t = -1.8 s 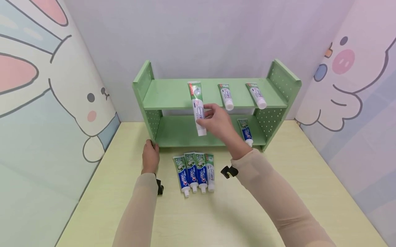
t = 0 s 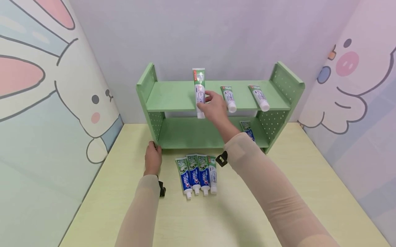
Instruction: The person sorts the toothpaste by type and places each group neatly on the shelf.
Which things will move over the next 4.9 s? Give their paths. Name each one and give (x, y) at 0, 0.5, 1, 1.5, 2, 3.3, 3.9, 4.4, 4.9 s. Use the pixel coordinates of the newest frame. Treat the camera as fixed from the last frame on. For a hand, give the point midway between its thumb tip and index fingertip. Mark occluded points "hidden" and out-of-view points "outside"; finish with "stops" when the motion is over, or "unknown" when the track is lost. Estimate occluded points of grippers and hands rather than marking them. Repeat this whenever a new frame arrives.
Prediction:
right hand: (201, 97) (200, 97) (201, 96) (200, 97) (199, 98) (202, 95) (204, 97) (204, 101) (203, 108)

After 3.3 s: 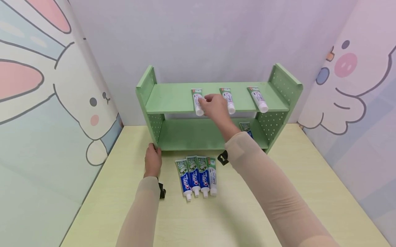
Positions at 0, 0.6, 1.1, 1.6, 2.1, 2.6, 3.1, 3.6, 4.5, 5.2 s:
right hand: (201, 97) (202, 99) (203, 102) (202, 109) (203, 117) (205, 123) (206, 128) (207, 135) (208, 147) (209, 152)

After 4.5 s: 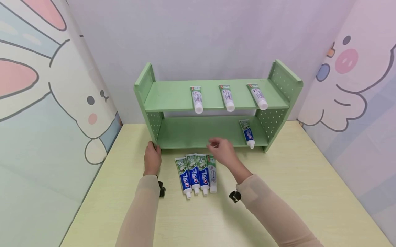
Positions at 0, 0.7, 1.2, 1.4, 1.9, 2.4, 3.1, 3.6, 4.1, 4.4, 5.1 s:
right hand: (207, 145) (209, 150) (209, 156) (209, 158) (212, 163) (214, 167) (214, 173) (213, 177) stops

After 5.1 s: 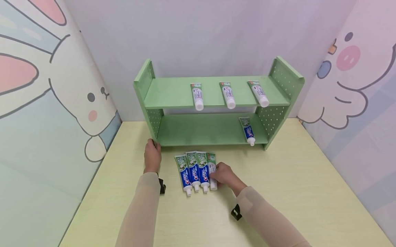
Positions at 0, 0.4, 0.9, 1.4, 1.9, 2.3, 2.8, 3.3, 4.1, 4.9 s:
white and green toothpaste tube: (212, 171) (213, 171) (214, 171) (214, 171) (214, 170) (215, 170) (215, 169) (214, 167) (210, 163) (203, 158)
right hand: (214, 175) (214, 174) (215, 174) (215, 173) (217, 172) (217, 173) (216, 172) (215, 170) (211, 166) (204, 160)

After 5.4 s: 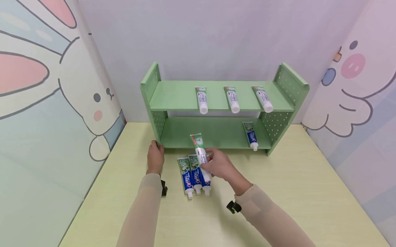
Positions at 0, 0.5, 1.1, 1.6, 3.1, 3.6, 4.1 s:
white and green toothpaste tube: (202, 157) (198, 154) (192, 149) (187, 143) (177, 117) (177, 109) (177, 103)
right hand: (203, 159) (199, 156) (193, 152) (188, 146) (178, 118) (177, 110) (177, 104)

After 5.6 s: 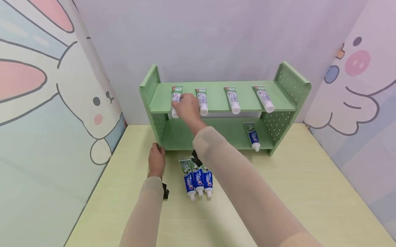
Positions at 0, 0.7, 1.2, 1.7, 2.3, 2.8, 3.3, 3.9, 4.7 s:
right hand: (176, 98) (175, 100) (176, 95) (175, 94) (176, 95) (176, 103) (181, 116) (188, 129) (200, 147)

